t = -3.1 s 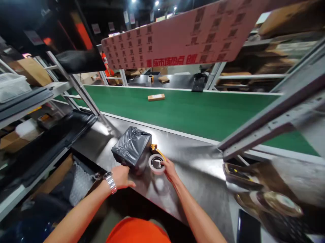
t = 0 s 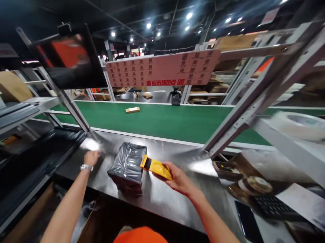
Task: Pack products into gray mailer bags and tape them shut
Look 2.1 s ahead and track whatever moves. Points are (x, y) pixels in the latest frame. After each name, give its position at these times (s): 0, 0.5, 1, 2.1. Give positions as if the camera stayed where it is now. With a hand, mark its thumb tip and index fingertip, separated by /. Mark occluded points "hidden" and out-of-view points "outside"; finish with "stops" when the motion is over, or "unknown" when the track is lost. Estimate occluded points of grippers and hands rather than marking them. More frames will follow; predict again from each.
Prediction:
gray mailer bag package: (128, 167) (128, 167) (137, 152) (137, 149)
yellow tape dispenser: (156, 169) (155, 175) hidden (157, 161)
left hand: (100, 152)/(102, 157) (112, 170)/(112, 159) (128, 156)/(131, 148) (133, 130)/(132, 131)
right hand: (162, 180)/(161, 167) (154, 182)/(155, 173) unknown

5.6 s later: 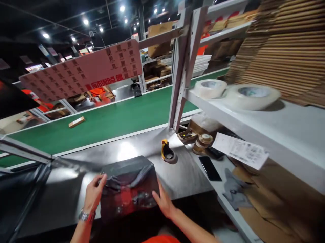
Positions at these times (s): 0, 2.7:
white shipping label: (240, 151) outside

